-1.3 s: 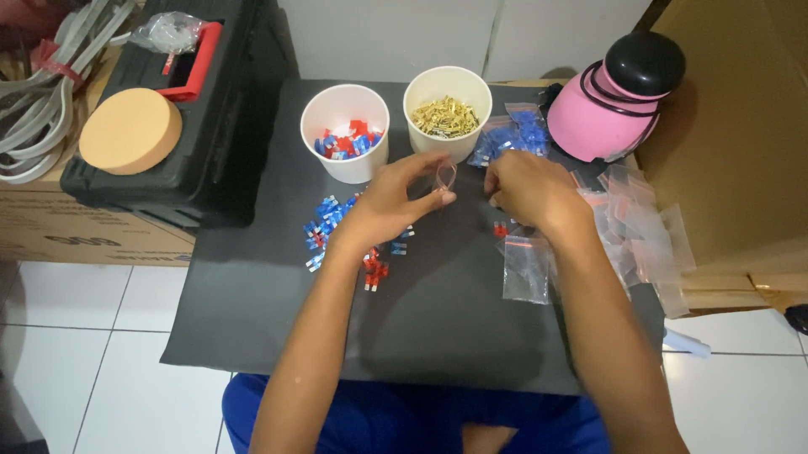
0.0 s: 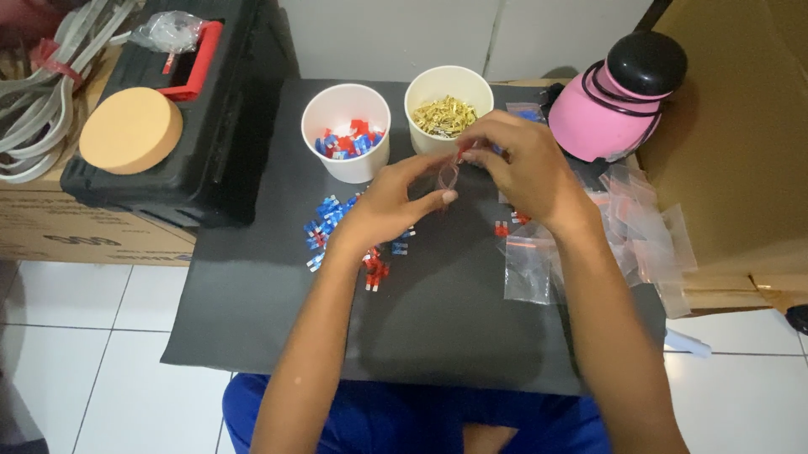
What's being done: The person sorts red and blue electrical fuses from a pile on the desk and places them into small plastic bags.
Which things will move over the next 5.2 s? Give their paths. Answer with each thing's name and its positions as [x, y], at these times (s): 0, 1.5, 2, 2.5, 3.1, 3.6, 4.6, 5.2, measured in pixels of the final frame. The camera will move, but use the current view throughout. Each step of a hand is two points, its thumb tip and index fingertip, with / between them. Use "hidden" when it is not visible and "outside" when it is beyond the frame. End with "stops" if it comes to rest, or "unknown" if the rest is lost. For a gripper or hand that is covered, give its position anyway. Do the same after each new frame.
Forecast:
red blade fuse: [501, 228] [501, 228] [501, 228] hidden hidden [479, 156] [450, 163] hidden
right hand: [470, 150]/[459, 145] [455, 163]/[444, 160] [486, 201]/[481, 194] [501, 232]/[495, 210] [490, 217]/[482, 213] [478, 165]/[472, 154] [460, 164]/[447, 160] [470, 160]/[459, 154]

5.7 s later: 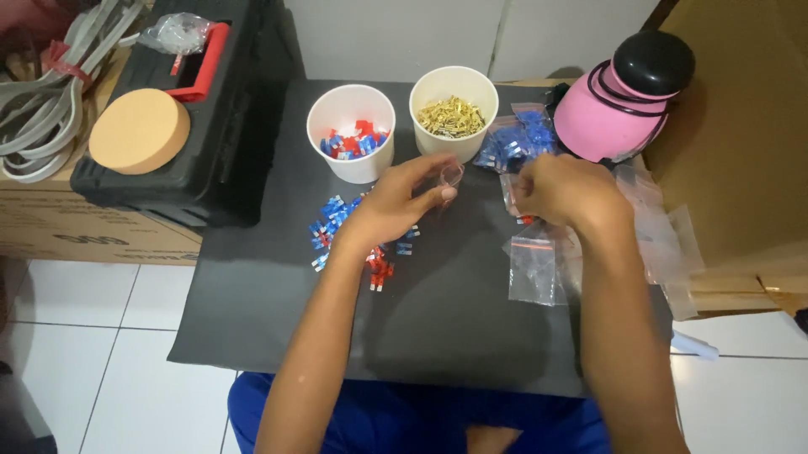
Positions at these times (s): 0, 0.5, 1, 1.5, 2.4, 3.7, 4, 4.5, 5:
red blade fuse: [526, 221] [513, 212] [499, 203] [495, 207] [475, 143] hidden hidden hidden hidden
right hand: [526, 211]/[526, 212] [509, 217]/[503, 218] [511, 209]/[495, 199] [505, 217]/[497, 205] [481, 143]/[476, 137] [468, 160]/[460, 147] [477, 169]/[477, 164] [492, 203]/[484, 190] [498, 201]/[491, 198]

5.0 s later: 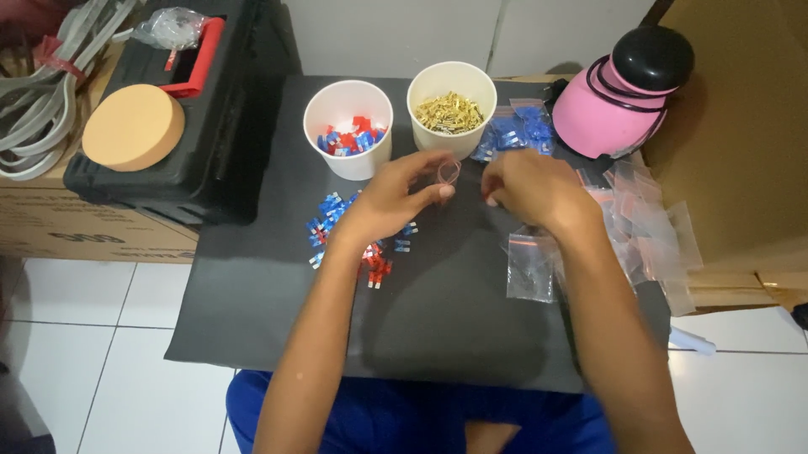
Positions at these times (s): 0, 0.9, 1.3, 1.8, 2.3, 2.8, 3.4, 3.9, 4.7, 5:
red blade fuse: [473, 187] [450, 166] hidden hidden hidden hidden hidden hidden hidden hidden
left hand: [456, 187]/[458, 155] [456, 187]/[459, 155] [453, 182]/[460, 152] [436, 166]/[452, 122] [454, 188]/[462, 159] [453, 171]/[458, 166] [456, 182]/[459, 153] [457, 188]/[455, 142] [453, 177]/[460, 159] [449, 176]/[443, 136]
right hand: [497, 199]/[490, 196] [457, 155]/[442, 158] [466, 163]/[454, 148] [467, 180]/[457, 156] [467, 163]/[466, 138] [462, 162]/[457, 149] [460, 162]/[454, 150] [465, 154]/[460, 146] [463, 158]/[459, 152] [464, 161]/[461, 154]

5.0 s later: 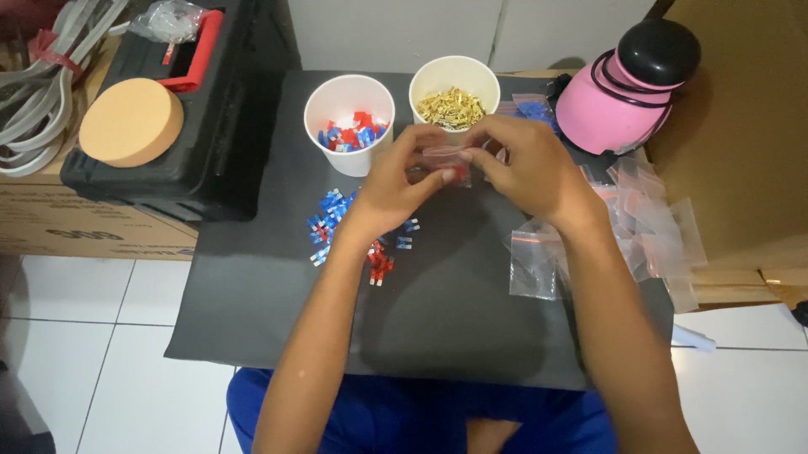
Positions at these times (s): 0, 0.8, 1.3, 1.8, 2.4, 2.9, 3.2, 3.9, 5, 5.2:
left hand: [451, 172]/[446, 131] [450, 171]/[442, 119] [450, 183]/[442, 111] [442, 155]/[442, 157] [443, 164]/[446, 170] [446, 170]/[449, 135] [444, 170]/[449, 127] stops
right hand: [467, 156]/[463, 150] [472, 153]/[463, 143] [474, 148]/[466, 140] [475, 157]/[468, 151] [477, 166]/[472, 167] [467, 172]/[470, 169] [467, 173]/[466, 172] [471, 167]/[474, 165] [466, 166]/[467, 168] [466, 171]/[467, 168]

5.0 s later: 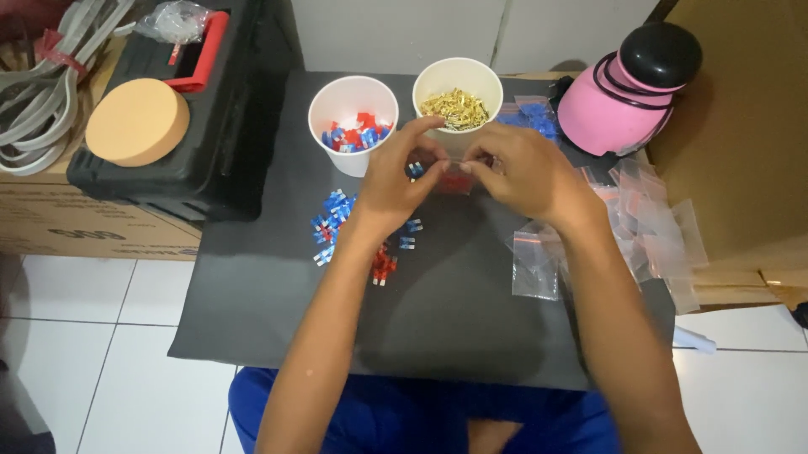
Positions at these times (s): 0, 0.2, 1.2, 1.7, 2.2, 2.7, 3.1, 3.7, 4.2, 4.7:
small clear zip bag: [454, 178] [455, 180] [454, 173] [453, 182] [454, 176] [456, 168] [456, 163] [453, 150] [455, 177] [452, 176]
left hand: [444, 163]/[446, 121] [446, 166]/[449, 126] [444, 163]/[451, 134] [453, 173]/[456, 138] [442, 160]/[448, 133] [446, 160]/[451, 132] [461, 166]/[448, 133] [459, 172]/[459, 143] [449, 164]/[459, 141] [446, 153]/[445, 132]
right hand: [470, 167]/[471, 169] [469, 173]/[471, 170] [475, 166]/[476, 166] [470, 169]/[472, 175] [470, 170]/[473, 168] [468, 168]/[457, 146] [475, 147]/[469, 134] [471, 144]/[466, 122] [466, 151]/[462, 130] [466, 174]/[466, 173]

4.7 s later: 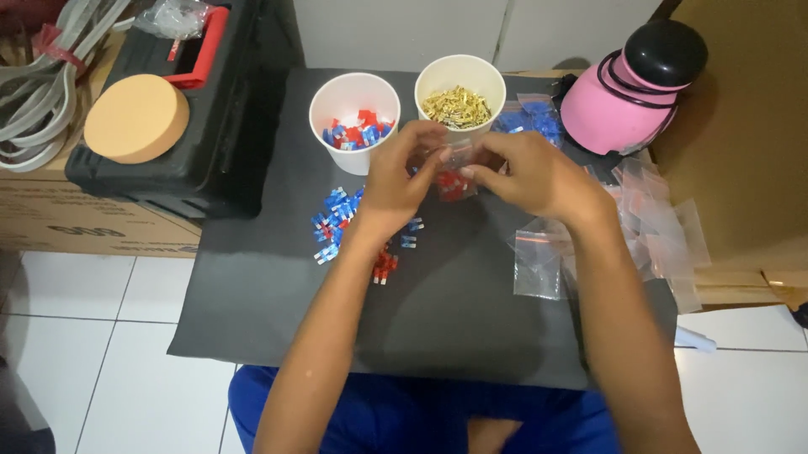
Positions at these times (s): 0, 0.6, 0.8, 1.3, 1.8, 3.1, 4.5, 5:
small clear zip bag: [454, 174] [484, 158] [492, 148] [508, 137] [522, 128] [472, 186] [469, 193] [472, 180]
left hand: [448, 150]/[447, 129] [477, 161]/[461, 117] [485, 165]/[470, 114] [495, 151]/[483, 93] [511, 140]/[496, 104] [459, 191]/[453, 170] [418, 188]/[430, 173] [399, 193]/[411, 178]
right hand: [469, 172]/[468, 171] [501, 150]/[496, 152] [514, 142]/[507, 143] [525, 133]/[518, 131] [541, 124]/[544, 124] [499, 174]/[500, 183] [450, 207]/[442, 205] [407, 248]/[412, 220]

